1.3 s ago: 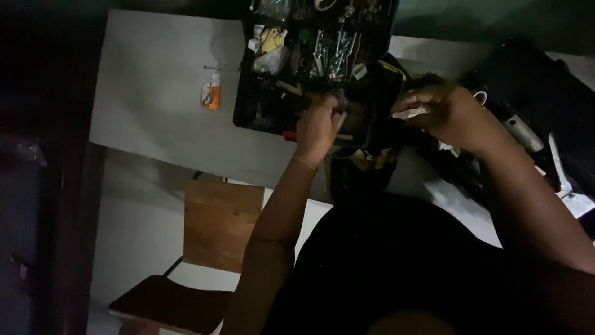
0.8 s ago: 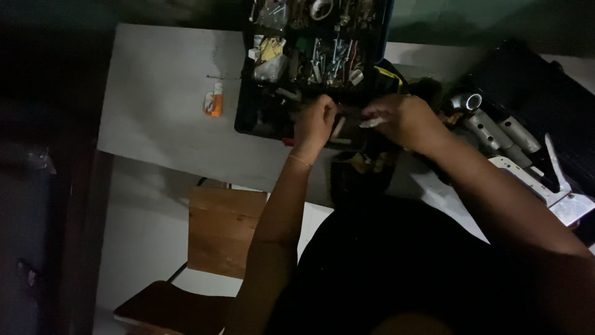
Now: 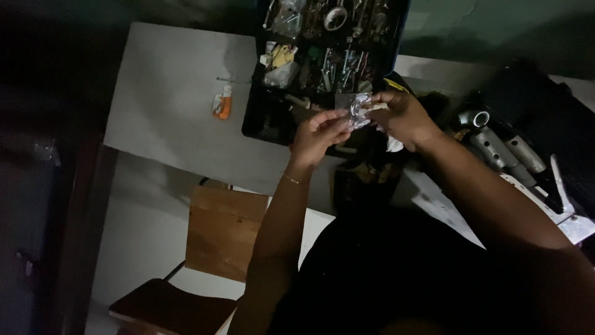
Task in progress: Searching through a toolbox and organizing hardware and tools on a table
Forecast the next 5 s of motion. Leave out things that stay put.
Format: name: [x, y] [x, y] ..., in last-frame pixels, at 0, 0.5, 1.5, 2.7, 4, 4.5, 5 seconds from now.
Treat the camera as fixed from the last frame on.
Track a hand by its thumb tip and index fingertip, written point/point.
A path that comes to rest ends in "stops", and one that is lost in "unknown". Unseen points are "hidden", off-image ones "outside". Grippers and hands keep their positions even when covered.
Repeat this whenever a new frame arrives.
small clear plastic bag: [353, 108] [353, 112] [347, 121] hidden hidden hidden hidden
crumpled white paper: [387, 128] [379, 131] [372, 136] [429, 131] hidden [453, 229] [450, 217]
cream L-shaped bracket: [297, 100] [297, 100] [297, 100] [297, 100] [297, 100] [304, 104] [316, 123]
left hand: [345, 122]/[344, 112] [338, 118]/[338, 109] [337, 122]/[336, 117] [317, 116]/[327, 114] [335, 120]/[330, 115] [306, 118]/[297, 102] [305, 126]/[313, 124]
right hand: [368, 112]/[365, 103] [361, 126]/[353, 114] [353, 129]/[347, 118] [411, 115]/[413, 110] [464, 280]/[434, 247] [468, 230]/[436, 199] [462, 223]/[437, 195]

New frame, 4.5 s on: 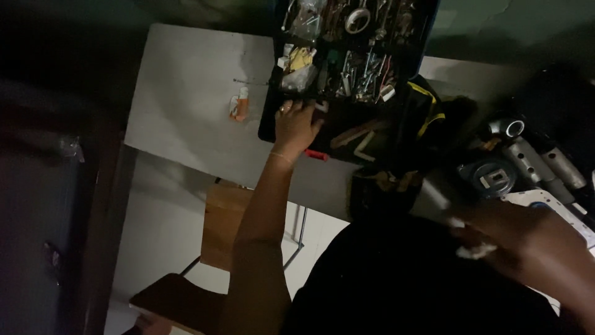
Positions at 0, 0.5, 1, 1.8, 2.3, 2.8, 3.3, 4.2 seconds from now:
crumpled white paper: [472, 246] [470, 233] [367, 169] hidden hidden hidden hidden [367, 136]
cream L-shaped bracket: [321, 106] [331, 126] [340, 120] [331, 124] [317, 118] [320, 112] [326, 114] [330, 117]
left hand: [322, 121]/[313, 104] [320, 129]/[328, 127] [306, 114]/[305, 110] [338, 124]/[333, 114] [315, 119]/[321, 111] [323, 115]/[317, 103] [318, 102]/[313, 108] [338, 130]/[324, 120]
right hand: [489, 248]/[455, 213] [482, 240]/[457, 208] [372, 173]/[362, 162] [381, 151]/[386, 150] [365, 142]/[373, 144] [370, 135]/[371, 137] [370, 133]/[364, 124] [368, 136]/[361, 117]

